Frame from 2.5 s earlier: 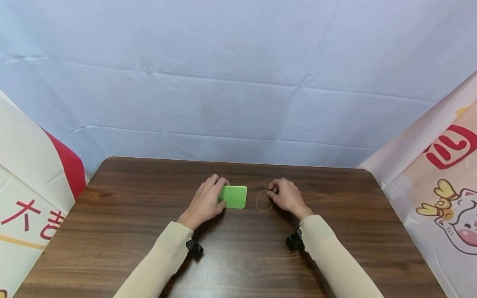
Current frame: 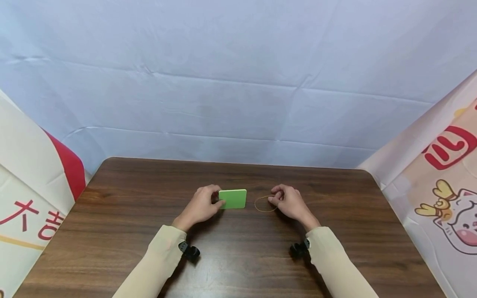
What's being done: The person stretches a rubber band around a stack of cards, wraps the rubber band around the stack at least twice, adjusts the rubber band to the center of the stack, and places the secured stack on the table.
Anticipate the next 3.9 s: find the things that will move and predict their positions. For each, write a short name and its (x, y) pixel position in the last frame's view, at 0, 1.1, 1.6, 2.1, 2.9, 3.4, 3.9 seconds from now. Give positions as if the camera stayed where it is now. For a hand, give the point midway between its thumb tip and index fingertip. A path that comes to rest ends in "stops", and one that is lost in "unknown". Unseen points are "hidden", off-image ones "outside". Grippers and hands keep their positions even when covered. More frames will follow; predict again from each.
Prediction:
stack of green square cards: (233, 199) (231, 194) (232, 189) (232, 185) (233, 182) (239, 185) (243, 190)
tan rubber band: (265, 204) (274, 192) (275, 190) (275, 186) (266, 189) (260, 188) (257, 190)
left hand: (230, 200) (229, 198) (230, 191) (230, 188) (232, 184) (237, 187) (241, 190)
right hand: (276, 195) (278, 187) (280, 182) (275, 182) (266, 188) (258, 190) (256, 190)

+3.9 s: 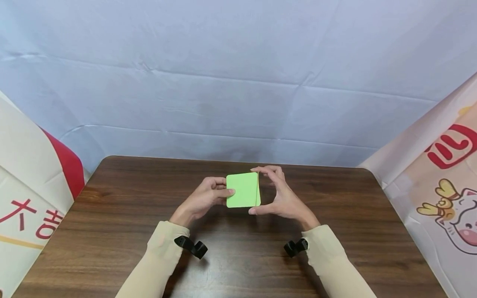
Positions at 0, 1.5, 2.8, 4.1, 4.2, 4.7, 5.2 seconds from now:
stack of green square cards: (243, 190) (244, 192) (227, 170) (225, 163) (225, 163) (229, 172) (229, 178)
tan rubber band: (257, 190) (254, 192) (239, 185) (231, 160) (231, 160) (234, 172) (235, 178)
left hand: (242, 190) (243, 191) (229, 174) (226, 167) (226, 167) (228, 173) (229, 178)
right hand: (256, 190) (253, 195) (247, 210) (255, 178) (256, 177) (256, 182) (255, 187)

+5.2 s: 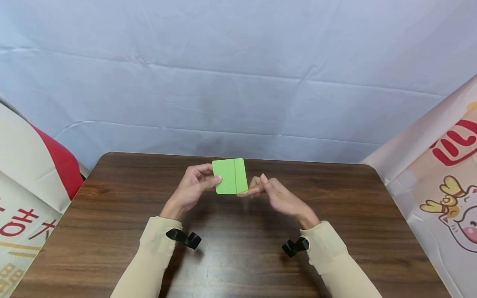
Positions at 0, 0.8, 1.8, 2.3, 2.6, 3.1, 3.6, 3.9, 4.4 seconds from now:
stack of green square cards: (230, 176) (236, 205) (237, 206) (237, 203) (235, 189) (237, 187) (240, 186) stops
tan rubber band: (236, 176) (243, 209) (245, 210) (243, 207) (242, 190) (245, 187) (249, 187) stops
left hand: (229, 176) (236, 201) (237, 203) (237, 199) (233, 189) (235, 181) (239, 186) (239, 190) (240, 191)
right hand: (255, 185) (254, 200) (252, 204) (254, 199) (250, 191) (252, 190) (255, 189) stops

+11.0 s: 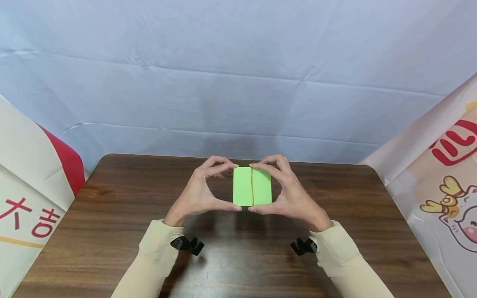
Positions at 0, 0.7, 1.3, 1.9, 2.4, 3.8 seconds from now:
stack of green square cards: (252, 186) (252, 184) (253, 186) (254, 186) (251, 186) (242, 198)
tan rubber band: (252, 186) (252, 185) (252, 186) (253, 186) (251, 186) (242, 198)
left hand: (245, 187) (246, 186) (245, 187) (246, 186) (244, 186) (239, 199)
right hand: (256, 188) (255, 187) (256, 188) (255, 188) (260, 188) (254, 199)

